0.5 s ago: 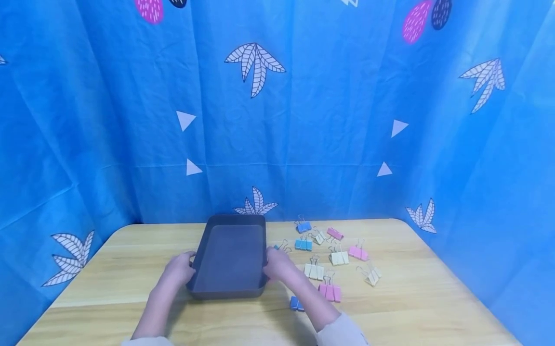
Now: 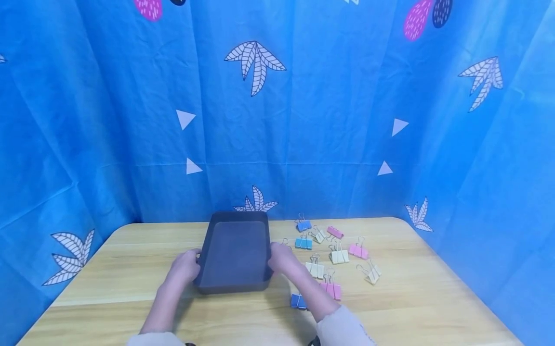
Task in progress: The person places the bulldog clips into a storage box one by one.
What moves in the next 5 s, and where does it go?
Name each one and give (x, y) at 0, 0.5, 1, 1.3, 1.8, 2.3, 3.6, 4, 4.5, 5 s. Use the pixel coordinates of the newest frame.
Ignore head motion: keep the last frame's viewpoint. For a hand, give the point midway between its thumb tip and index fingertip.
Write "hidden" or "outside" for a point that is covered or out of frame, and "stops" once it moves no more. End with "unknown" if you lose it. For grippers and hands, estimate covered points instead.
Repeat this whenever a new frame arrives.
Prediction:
large blue bulldog clip: (298, 301) (298, 301) (298, 301) (298, 301) (298, 301) (298, 301) (295, 303) (295, 303) (293, 300) (283, 287)
right hand: (268, 259) (267, 255) (272, 251) (281, 254) (297, 277) (301, 292) (296, 300) (295, 301) (293, 296) (284, 284)

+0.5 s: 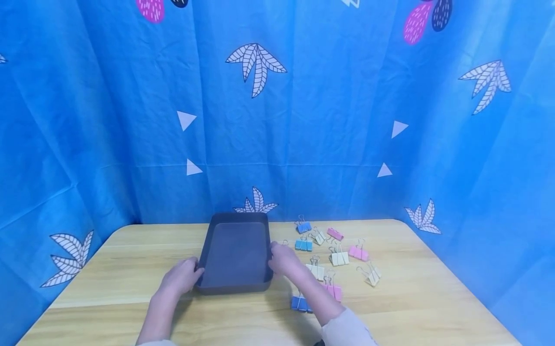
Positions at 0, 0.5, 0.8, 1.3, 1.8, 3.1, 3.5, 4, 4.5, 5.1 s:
large blue bulldog clip: (300, 303) (300, 303) (300, 303) (300, 303) (300, 303) (296, 305) (296, 305) (294, 301) (284, 289) (277, 276)
right hand: (267, 256) (272, 252) (282, 256) (297, 279) (301, 293) (297, 302) (296, 303) (294, 298) (284, 286) (277, 274)

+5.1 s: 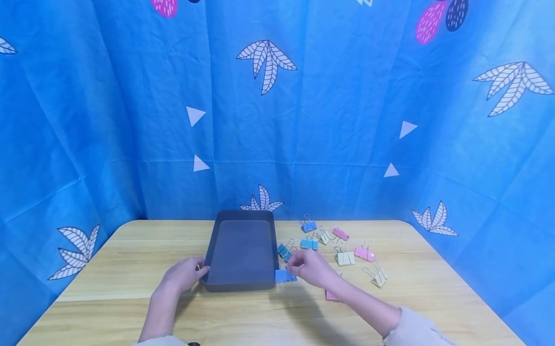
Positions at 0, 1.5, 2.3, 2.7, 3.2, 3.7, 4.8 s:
large blue bulldog clip: (285, 275) (260, 271) (259, 278) stops
right hand: (284, 272) (258, 266) (264, 273) (266, 266) (279, 259) (291, 250) (345, 279)

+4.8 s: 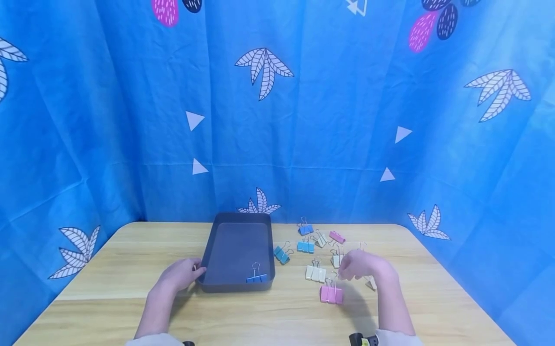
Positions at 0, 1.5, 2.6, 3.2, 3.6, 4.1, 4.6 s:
large pink bulldog clip: (331, 294) (336, 289) (338, 277) (332, 263) (317, 255) (294, 253) (281, 249)
right hand: (339, 280) (337, 283) (340, 272) (331, 256) (317, 249) (294, 246) (279, 241)

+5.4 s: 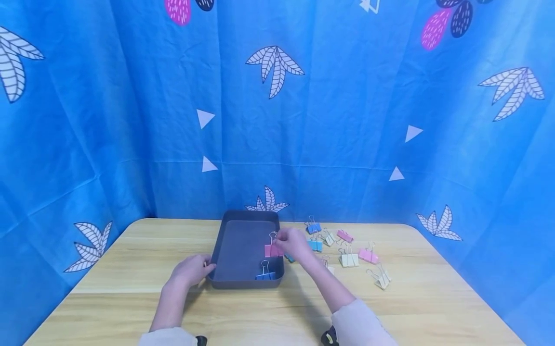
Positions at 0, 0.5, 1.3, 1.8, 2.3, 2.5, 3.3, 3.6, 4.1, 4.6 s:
large pink bulldog clip: (274, 250) (271, 261) (269, 267) stops
right hand: (270, 245) (267, 254) (266, 256) (268, 253) (283, 244) (292, 240) (327, 247) (329, 254) (326, 263) (325, 270)

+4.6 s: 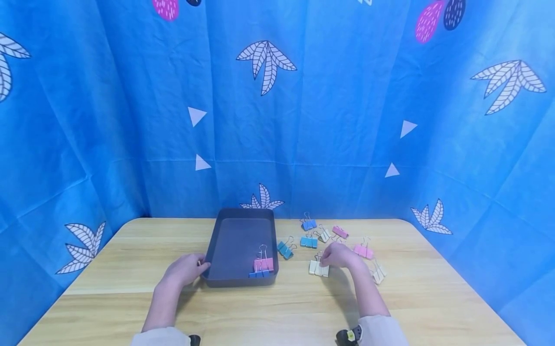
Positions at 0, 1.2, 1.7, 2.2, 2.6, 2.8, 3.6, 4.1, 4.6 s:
large pale yellow bulldog clip: (319, 268) (318, 267) (318, 265) (317, 263) (316, 261) (316, 259) (309, 249) (304, 245) (294, 240)
right hand: (319, 266) (319, 263) (319, 261) (318, 259) (317, 257) (316, 255) (311, 247) (305, 242) (294, 237)

